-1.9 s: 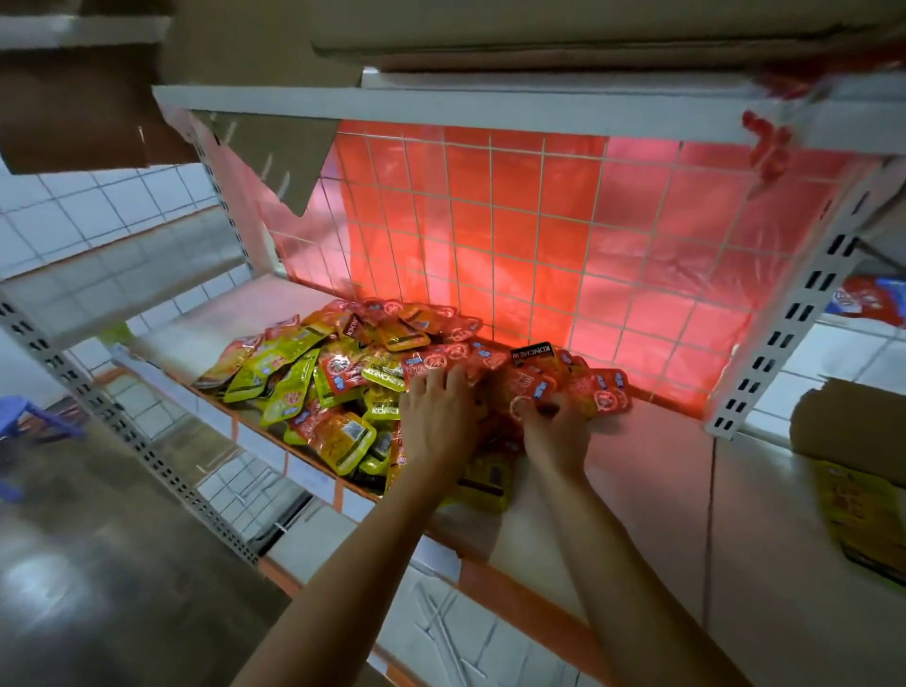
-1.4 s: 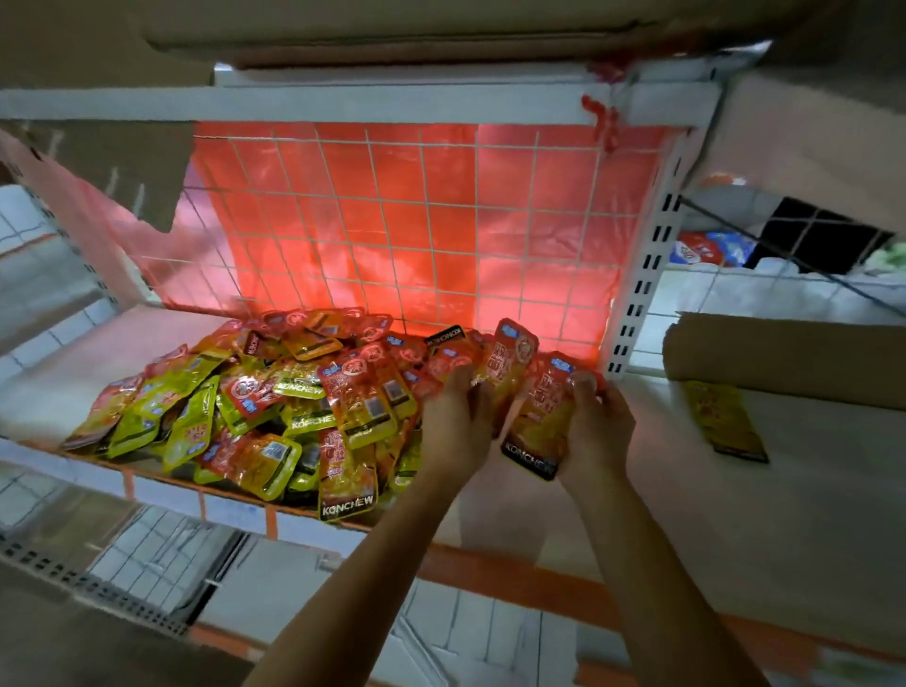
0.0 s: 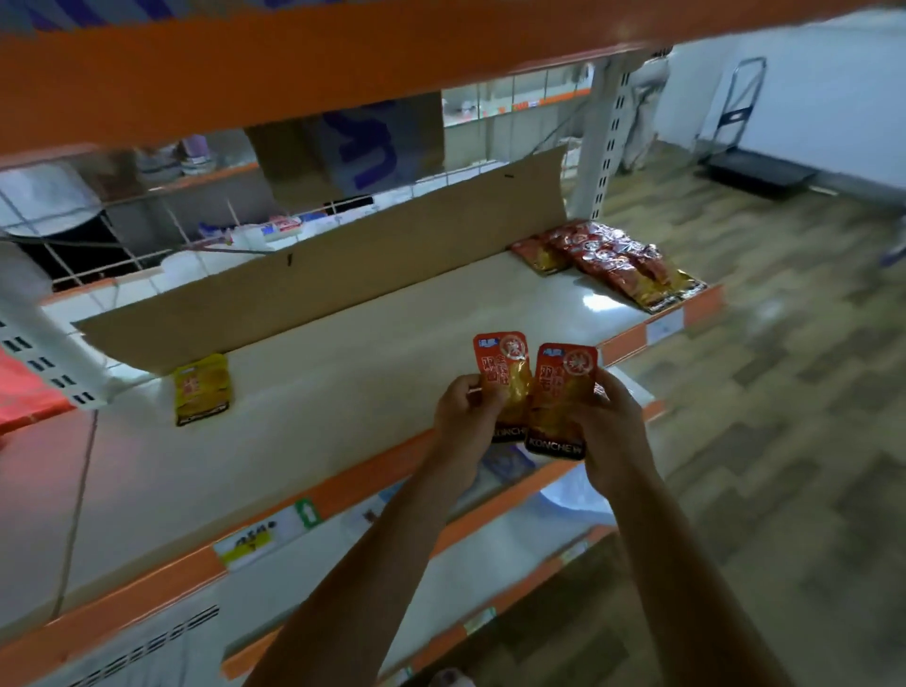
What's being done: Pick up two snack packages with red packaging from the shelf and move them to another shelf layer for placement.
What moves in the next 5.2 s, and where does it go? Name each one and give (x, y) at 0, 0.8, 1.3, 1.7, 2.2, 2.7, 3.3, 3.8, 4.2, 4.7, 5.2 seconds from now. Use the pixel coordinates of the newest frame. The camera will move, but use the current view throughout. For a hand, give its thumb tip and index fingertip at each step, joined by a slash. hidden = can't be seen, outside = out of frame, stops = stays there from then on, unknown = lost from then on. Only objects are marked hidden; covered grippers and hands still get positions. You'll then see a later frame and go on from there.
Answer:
red Konchew snack packet: (503, 382) (555, 288) (550, 266) (546, 268) (550, 263) (545, 255) (540, 245) (540, 245) (540, 245) hidden hidden
red Konchew snack packet: (561, 399) (604, 294) (600, 251) (594, 245) (584, 247) (551, 263) (556, 275) (557, 273) stops
left hand: (502, 390)/(496, 381) (552, 281)/(546, 285) (553, 261)/(535, 258) (543, 260)/(534, 260) (547, 242)/(535, 248) (544, 259)/(535, 258) (554, 265)/(537, 268) (553, 265)/(535, 270) (519, 296)/(495, 291) (370, 396)/(325, 382) (137, 560)/(63, 566)
right hand: (566, 419)/(562, 372) (607, 290)/(610, 274) (608, 249)/(603, 235) (603, 241)/(597, 227) (596, 240)/(587, 231) (589, 240)/(579, 223) (584, 256)/(572, 244) (581, 260)/(567, 245) (535, 297)/(521, 280) (402, 401)/(388, 371) (182, 562)/(183, 518)

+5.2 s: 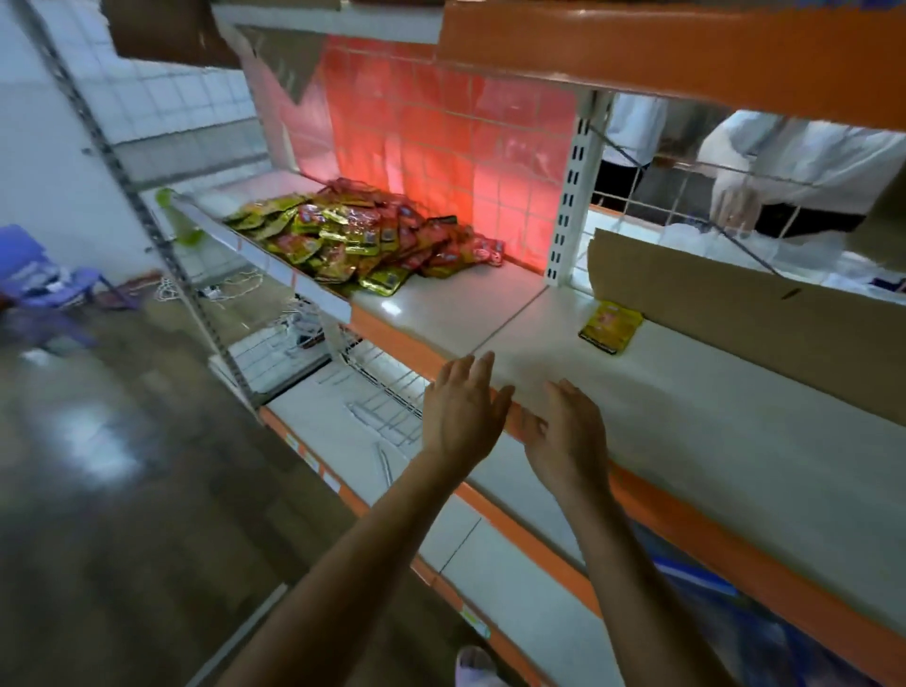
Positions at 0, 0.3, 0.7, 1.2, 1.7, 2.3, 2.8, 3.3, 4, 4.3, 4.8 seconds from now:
red Konchew snack packet: hidden hidden hidden hidden hidden (339, 178) (435, 229) (623, 369) outside outside outside
red Konchew snack packet: hidden hidden hidden hidden hidden (392, 195) (464, 255) (645, 410) outside outside outside
left hand: (510, 383)/(487, 349) (439, 330)/(420, 302) (398, 270)/(380, 257) (393, 239)/(361, 219) (348, 196)/(350, 196) (355, 193)/(359, 198) (456, 247)/(463, 231) (633, 377)/(645, 378) outside outside outside
right hand: (522, 409)/(541, 389) (447, 348)/(466, 324) (406, 279)/(414, 265) (395, 238)/(398, 225) (363, 224)/(395, 222) (401, 216)/(414, 210) (474, 267)/(473, 264) (652, 418)/(654, 419) outside outside outside

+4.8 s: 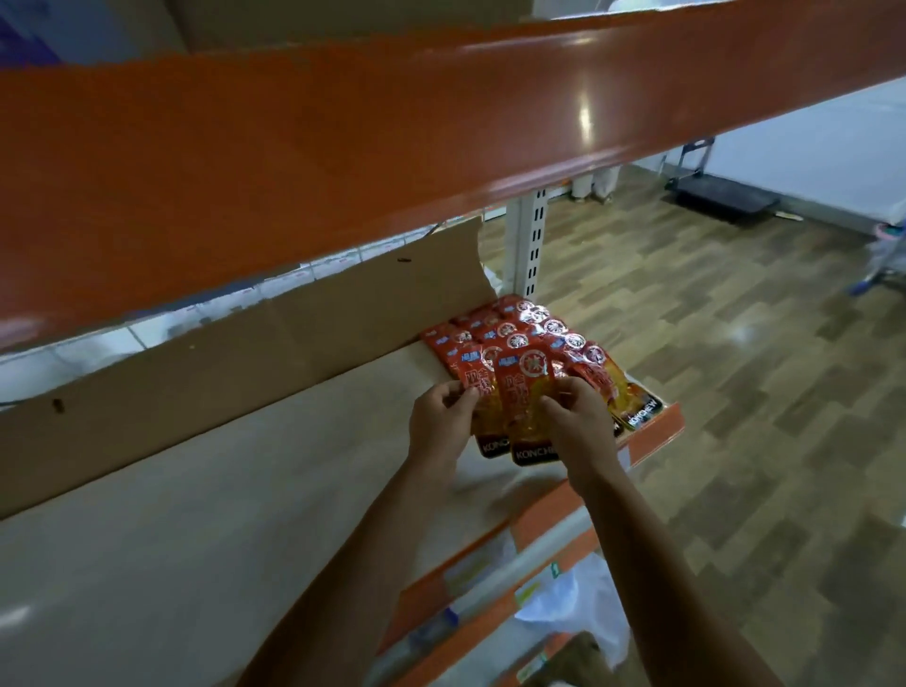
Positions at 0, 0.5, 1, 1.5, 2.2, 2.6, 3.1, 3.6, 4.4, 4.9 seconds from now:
red Konchew snack packet: (483, 404) (504, 396) (505, 391) (494, 368) (494, 368) (494, 368) (494, 368) (494, 368) hidden hidden
red Konchew snack packet: (528, 405) (539, 366) (542, 365) (528, 375) (507, 413) (511, 413) (506, 406) stops
left hand: (474, 386)/(477, 389) (477, 389)/(473, 391) (481, 387)/(466, 390) (479, 366)/(462, 371) (481, 400)/(465, 397) (490, 398)/(467, 396) (474, 399)/(456, 400) (321, 514)/(286, 499) outside outside
right hand: (542, 398)/(539, 384) (556, 359)/(546, 357) (554, 352)/(546, 326) (540, 363)/(533, 336) (531, 386)/(521, 362) (528, 392)/(521, 365) (513, 406)/(504, 366) (362, 523)/(342, 482) outside outside

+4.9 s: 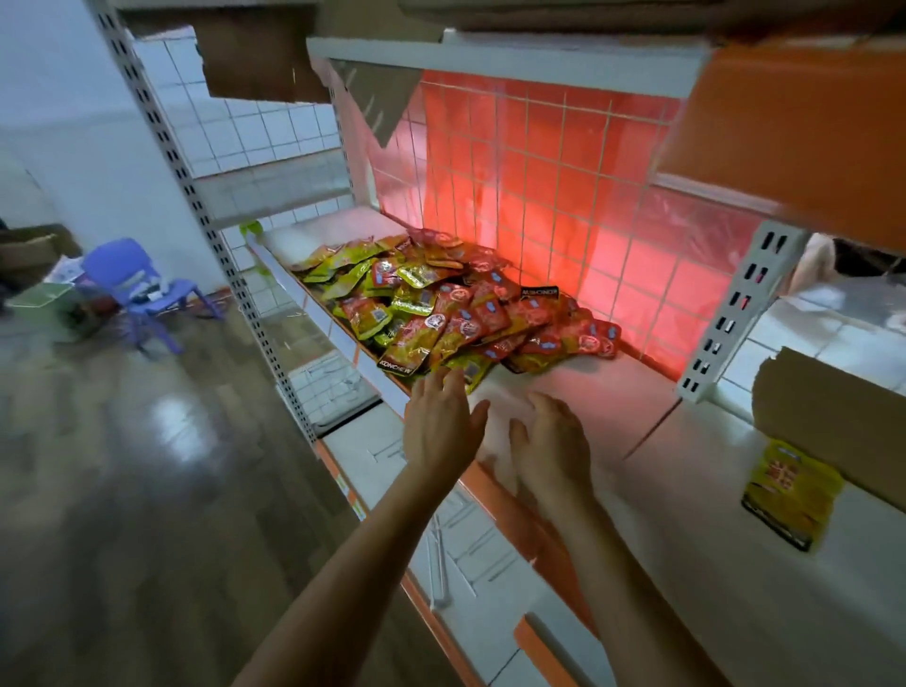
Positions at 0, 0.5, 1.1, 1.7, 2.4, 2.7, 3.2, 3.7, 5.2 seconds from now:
red Konchew snack packet: (456, 336) (456, 336) (465, 348) (570, 412) outside outside hidden hidden hidden
red Konchew snack packet: hidden (460, 330) (466, 334) (581, 418) outside hidden hidden hidden hidden
left hand: (486, 399)/(460, 369) (435, 345)/(412, 322) (440, 339)/(413, 286) (535, 378)/(532, 376) outside outside unknown
right hand: (516, 417)/(525, 391) (454, 344)/(465, 352) (470, 346)/(473, 348) (616, 421)/(629, 416) outside unknown

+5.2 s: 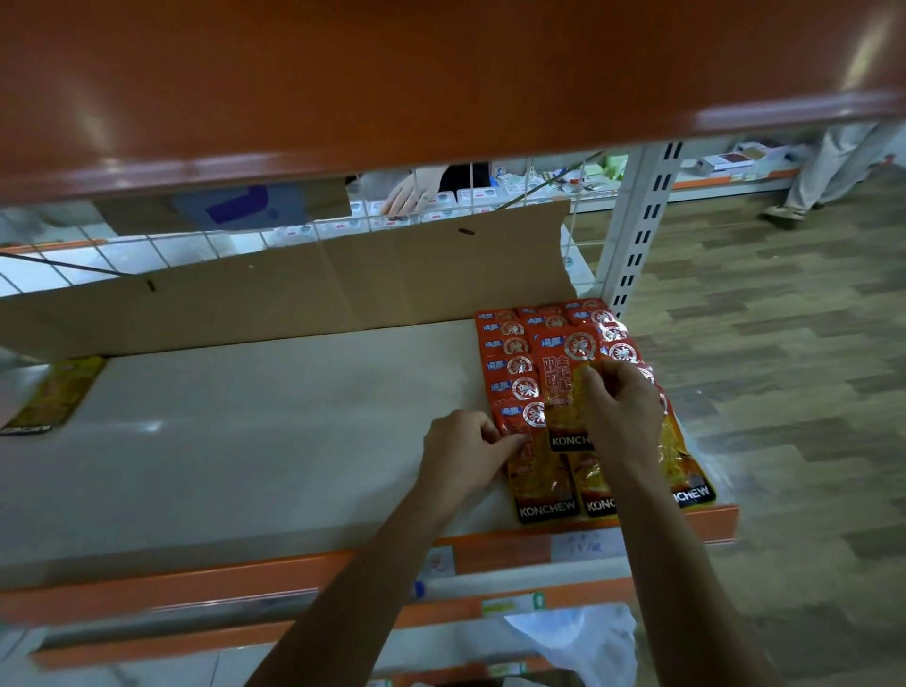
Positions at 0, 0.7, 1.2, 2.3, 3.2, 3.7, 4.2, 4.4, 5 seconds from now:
red Konchew snack packet: (568, 387) (458, 353) (460, 347) (452, 340) stops
left hand: (523, 431)/(498, 445) (454, 358)/(436, 326) (464, 345)/(455, 342) (333, 413)/(319, 384) outside outside outside outside outside
right hand: (586, 365)/(575, 369) (496, 368)/(495, 345) (485, 384)/(483, 350) (349, 431)/(354, 387) outside outside outside outside outside

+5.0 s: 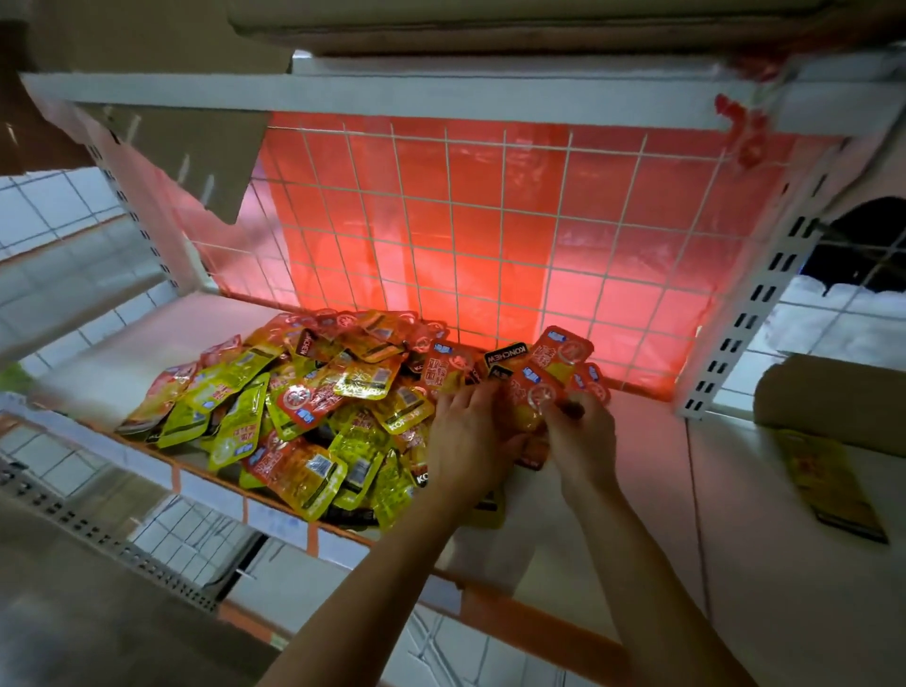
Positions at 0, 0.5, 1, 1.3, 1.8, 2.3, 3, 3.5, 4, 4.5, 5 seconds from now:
red Konchew snack packet: (527, 404) (672, 468) outside outside outside outside outside outside outside outside outside
red Konchew snack packet: (558, 360) (763, 437) outside outside outside outside outside outside outside outside outside
left hand: (525, 433)/(497, 377) (696, 484)/(665, 440) outside outside outside outside outside outside outside outside outside
right hand: (538, 396)/(549, 399) (732, 449)/(728, 452) outside outside outside outside outside outside outside outside outside

